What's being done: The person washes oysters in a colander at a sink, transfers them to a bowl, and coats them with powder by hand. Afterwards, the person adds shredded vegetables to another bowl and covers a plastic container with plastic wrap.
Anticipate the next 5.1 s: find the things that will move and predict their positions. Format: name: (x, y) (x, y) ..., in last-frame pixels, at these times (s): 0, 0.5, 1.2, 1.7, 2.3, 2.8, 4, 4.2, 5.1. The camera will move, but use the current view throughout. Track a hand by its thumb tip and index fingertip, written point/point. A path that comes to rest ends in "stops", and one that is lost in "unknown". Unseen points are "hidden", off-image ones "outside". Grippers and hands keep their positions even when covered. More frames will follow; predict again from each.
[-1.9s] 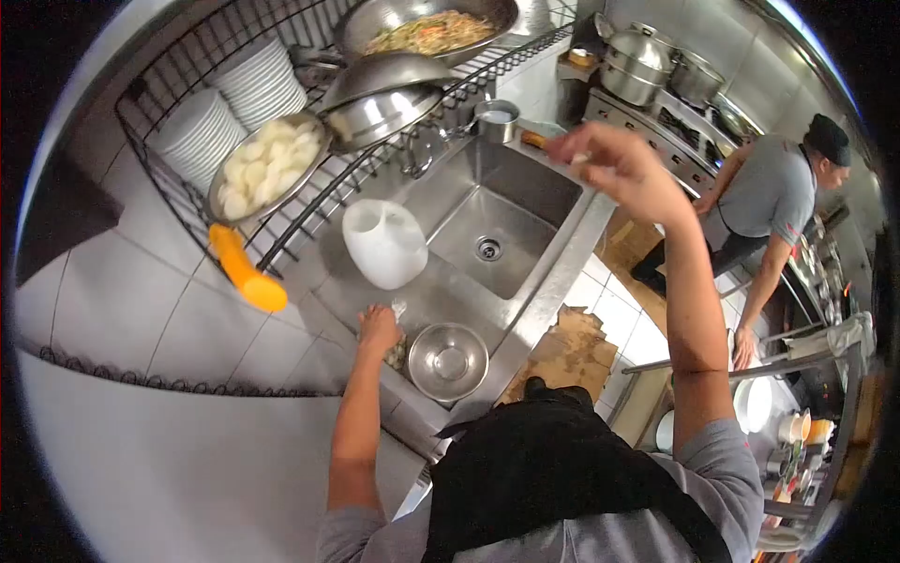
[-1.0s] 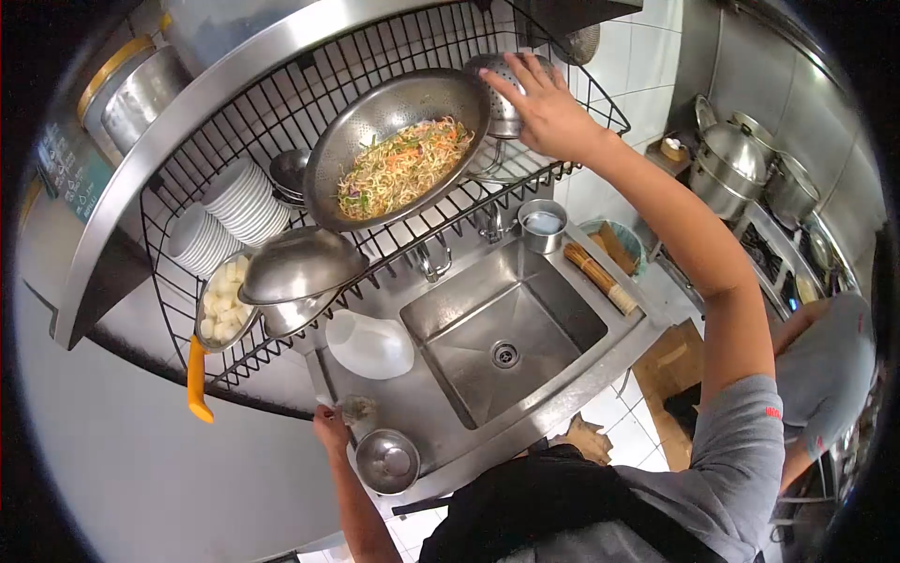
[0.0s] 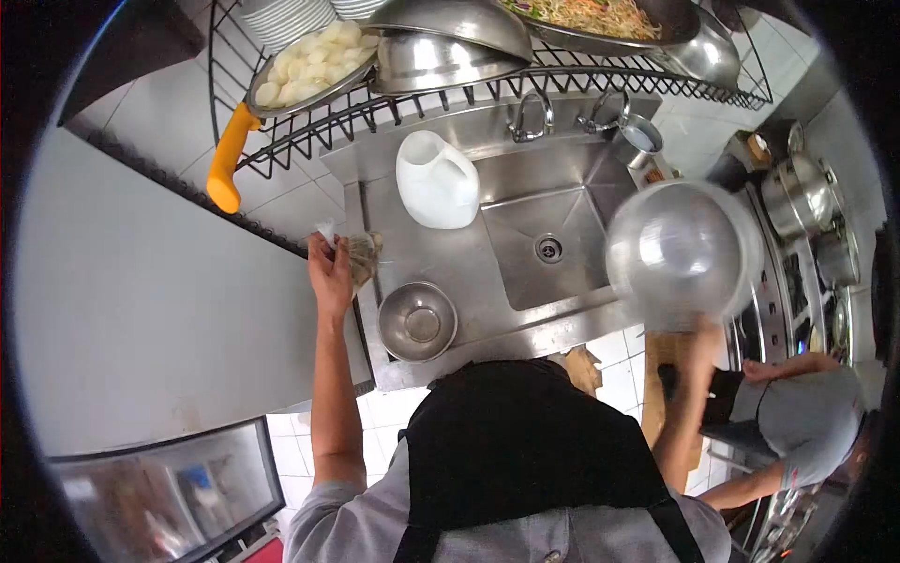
round perforated steel colander: (683, 255) (497, 280) (502, 274) (502, 274) (502, 274) (502, 274) (499, 277) (494, 275) (580, 191)
small clear plastic oyster bag: (357, 256) (453, 265) (499, 287) (501, 279) (492, 272) (499, 277) (603, 202) (694, 180) hidden
raw shucked oysters: (361, 259) (458, 270) (501, 296) (501, 283) (492, 274) (500, 285) (500, 280) (498, 277) (580, 196)
left hand: (342, 240)/(336, 244) (447, 247)/(442, 243) (491, 274)/(495, 263) (481, 300)/(494, 292) (483, 301)/(480, 296) (474, 270)/(475, 266) (453, 262)/(447, 252) (454, 260)/(456, 254) (547, 197)/(545, 194)
right hand: (698, 311)/(701, 313) (551, 280)/(557, 259) (493, 266)/(494, 257) (509, 260)/(508, 253) (504, 264)/(504, 243) (510, 262)/(510, 257) (610, 213)/(606, 207) (707, 190)/(704, 184) (614, 149)/(607, 144)

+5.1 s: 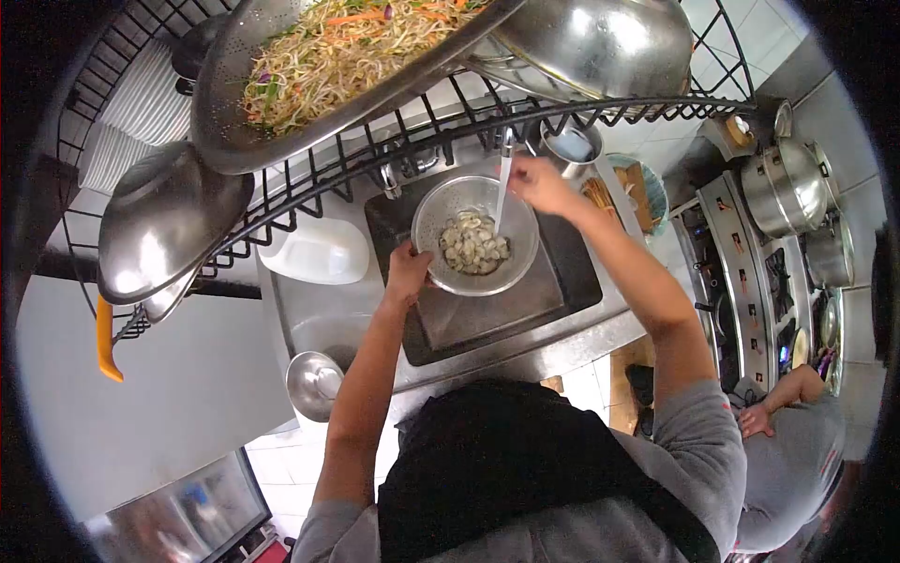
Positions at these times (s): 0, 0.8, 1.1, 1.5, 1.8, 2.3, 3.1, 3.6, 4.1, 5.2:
round perforated steel colander: (475, 235) (506, 224) (507, 211) (497, 227) (484, 235) (456, 273) (458, 274) (474, 278) (471, 296) (413, 298)
raw shucked oysters: (474, 243) (505, 241) (495, 233) (483, 260) (479, 252) (452, 301) (437, 301) (443, 307) (451, 316) (389, 344)
small steel bowl: (316, 386) (316, 386) (316, 386) (316, 386) (316, 386) (316, 386) (318, 386) (311, 366) (260, 288) (264, 267)
left hand: (430, 252)/(431, 245) (463, 239)/(466, 228) (464, 231)/(467, 220) (453, 248)/(456, 238) (439, 260)/(442, 247) (410, 303)/(410, 287) (300, 390)/(289, 385) (282, 365)/(278, 356) (250, 309)/(257, 307) (366, 359)/(372, 331)
right hand: (509, 183)/(503, 175) (481, 206)/(483, 212) (500, 224)/(506, 200) (467, 236)/(470, 225) (481, 230)/(476, 208) (442, 282)/(429, 267) (475, 324)/(476, 306) (489, 332)/(490, 320) (492, 347)/(492, 331) (461, 366)/(451, 324)

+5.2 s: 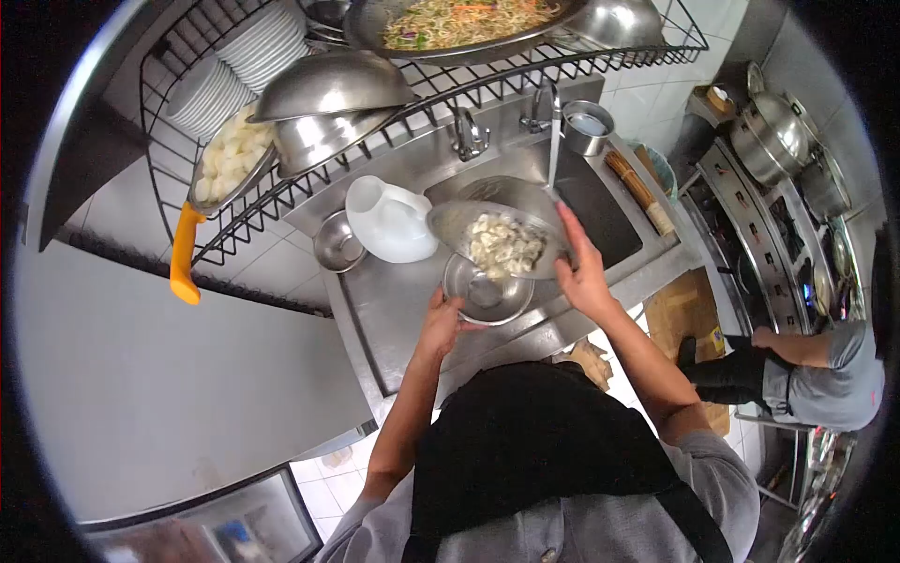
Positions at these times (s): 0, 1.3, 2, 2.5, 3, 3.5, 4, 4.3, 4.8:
round perforated steel colander: (499, 236) outside outside stops
raw shucked oysters: (505, 245) (440, 346) (427, 353) (454, 355) (451, 372) (427, 382) (437, 411) (455, 437) (496, 517)
medium steel mixing bowl: (488, 287) (437, 344) (423, 354) (447, 357) (448, 370) (429, 376) (443, 414) (461, 439) (497, 520)
left hand: (460, 301)/(460, 279) (415, 373)/(401, 362) (396, 373)/(394, 353) (430, 374)/(423, 347) (411, 343)/(418, 323) (446, 340)/(461, 344) (460, 388)/(469, 398) (466, 405)/(472, 414) (460, 391)/(474, 397)
right hand: (565, 259)/(561, 207) (670, 8)/outside (548, 151)/(542, 153) (571, 128)/(566, 120) (537, 325)/(544, 308) (387, 467)/(392, 475) (284, 439)/(282, 458) (318, 418)/(318, 428) (309, 473)/(312, 475)

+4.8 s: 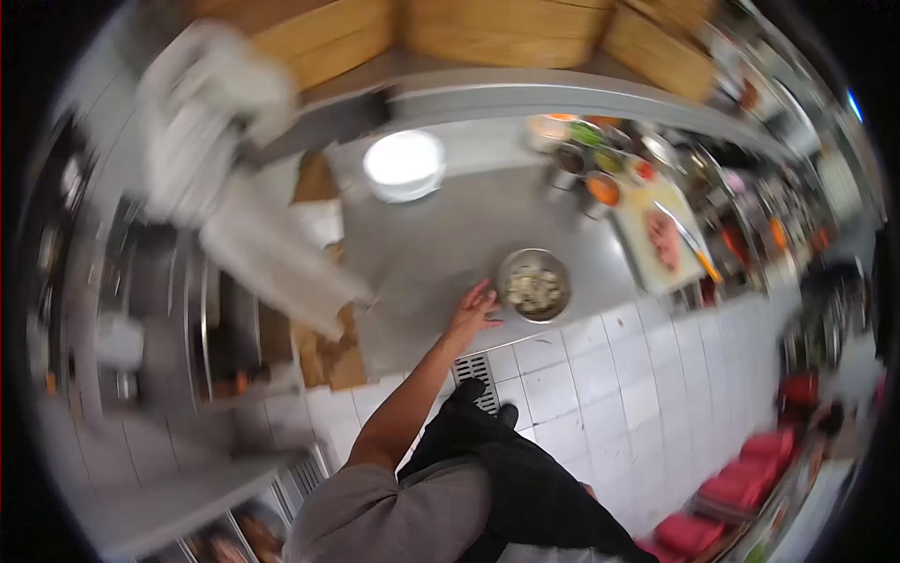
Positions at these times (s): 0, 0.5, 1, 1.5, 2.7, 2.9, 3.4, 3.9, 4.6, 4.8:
clear plastic noodle bag: hidden outside outside outside (604, 334) (601, 231) hidden hidden hidden hidden
bundle of yellow noodles: hidden hidden outside outside (621, 341) (619, 235) hidden hidden hidden hidden
left hand: (488, 292)/(489, 286) outside outside outside (639, 398)/(646, 392) (554, 361)/(557, 355) (534, 317)/(532, 316) (517, 307)/(516, 306) (518, 284)/(517, 282) (522, 282)/(520, 279)
right hand: (567, 486)/(567, 485) (595, 392)/(589, 386) (507, 442)/(503, 437) (463, 502)/(461, 494) (652, 336)/(623, 330) (652, 234)/(636, 230) (531, 126)/(532, 123) (569, 148)/(568, 144) (613, 162)/(612, 156) (613, 159)/(612, 153)

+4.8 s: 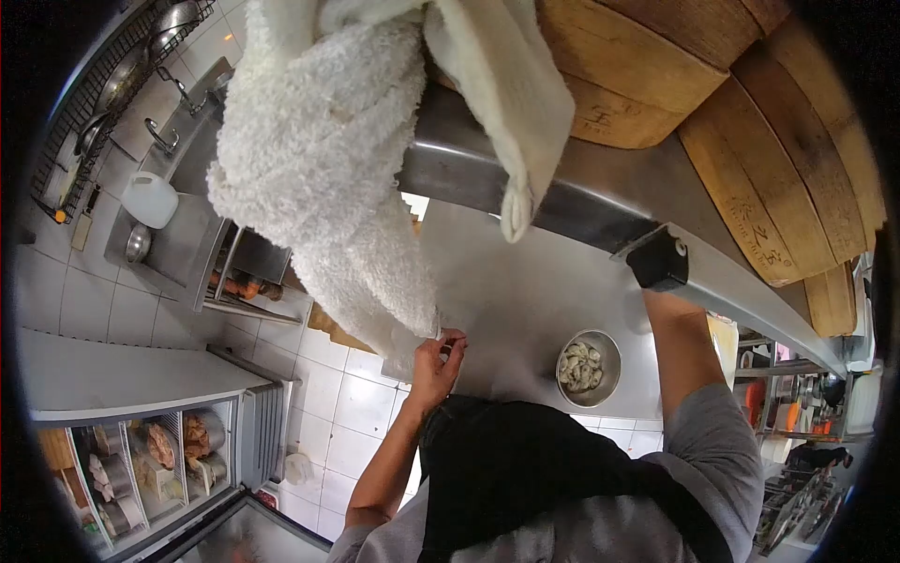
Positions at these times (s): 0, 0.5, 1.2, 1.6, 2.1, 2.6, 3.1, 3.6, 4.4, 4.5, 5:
raw shucked oysters: (579, 367) (579, 367) (579, 367) (579, 367) (579, 367) (579, 367) (622, 389) (735, 436) (769, 328) (767, 318) (762, 303)
medium steel mixing bowl: (588, 367) (588, 367) (588, 367) (588, 367) (588, 367) (588, 367) (625, 391) (738, 434) (772, 330) (769, 320) (764, 302)
clear plastic noodle bag: hidden hidden (669, 414) (684, 493) (724, 459) (592, 414) hidden hidden (769, 354) (767, 345) (765, 328)
white scooping spoon: hidden hidden hidden hidden hidden hidden hidden hidden (787, 262) (780, 257) (754, 259)
left hand: (462, 342)/(463, 338) (471, 330)/(472, 323) (663, 418)/(667, 411) (673, 487)/(679, 484) (728, 457)/(729, 453) (589, 409)/(582, 403) (610, 420)/(605, 412) (728, 451)/(725, 453) (768, 343)/(767, 340) (766, 333)/(764, 330) (763, 318)/(761, 315)
right hand: (655, 242)/(658, 234) (657, 237)/(661, 228) (668, 425)/(675, 417) (682, 500)/(696, 489) (718, 467)/(726, 462) (765, 411)/(762, 413) (761, 334)/(763, 319) (748, 305)/(748, 298) (784, 258)/(783, 257) (778, 251)/(777, 248) (756, 258)/(751, 256)

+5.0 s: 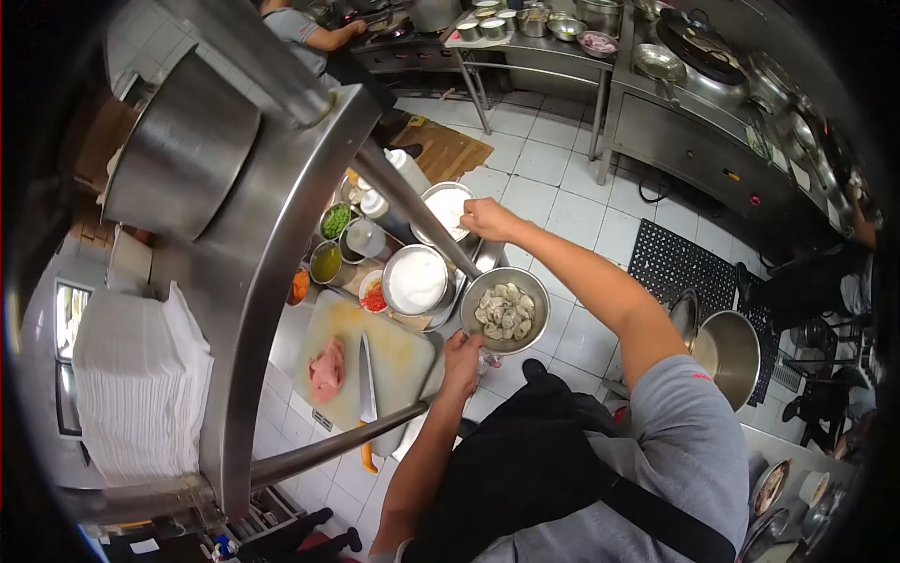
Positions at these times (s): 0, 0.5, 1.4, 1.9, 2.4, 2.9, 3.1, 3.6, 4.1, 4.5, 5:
raw shucked oysters: (505, 311) (516, 279) (513, 277) (517, 259) (513, 335) (401, 497) (346, 504) (271, 462) (235, 414) (214, 385) (207, 341)
medium steel mixing bowl: (505, 310) (517, 275) (514, 272) (517, 252) (511, 335) (391, 503) (337, 501) (259, 461) (227, 412) (206, 384) (204, 336)
clear plastic noodle bag: (489, 362) (511, 324) (510, 320) (513, 300) (488, 387) (376, 525) (339, 525) (274, 484) (241, 435) (215, 407) (207, 359)
white scooping spoon: (458, 221) (474, 210) (462, 218) (506, 228) (457, 209) (443, 223) (437, 228) (437, 228) hidden hidden hidden
left hand: (482, 339)/(487, 331) (499, 302)/(501, 295) (496, 297)/(500, 291) (500, 278)/(503, 272) (474, 357)/(480, 351) (369, 501)/(375, 500) (326, 504)/(330, 504) (259, 469)/(262, 465) (228, 423)/(230, 419) (204, 392)/(207, 388) (201, 344)/(203, 342)
right hand: (463, 219)/(471, 217) (506, 198)/(508, 207) (465, 208)/(470, 214) (537, 222)/(544, 222) (459, 208)/(468, 199) (404, 545)/(386, 515) (357, 516)/(327, 504) (281, 467)/(264, 462) (235, 415)/(225, 407) (210, 383)/(202, 375) (200, 350)/(193, 340)

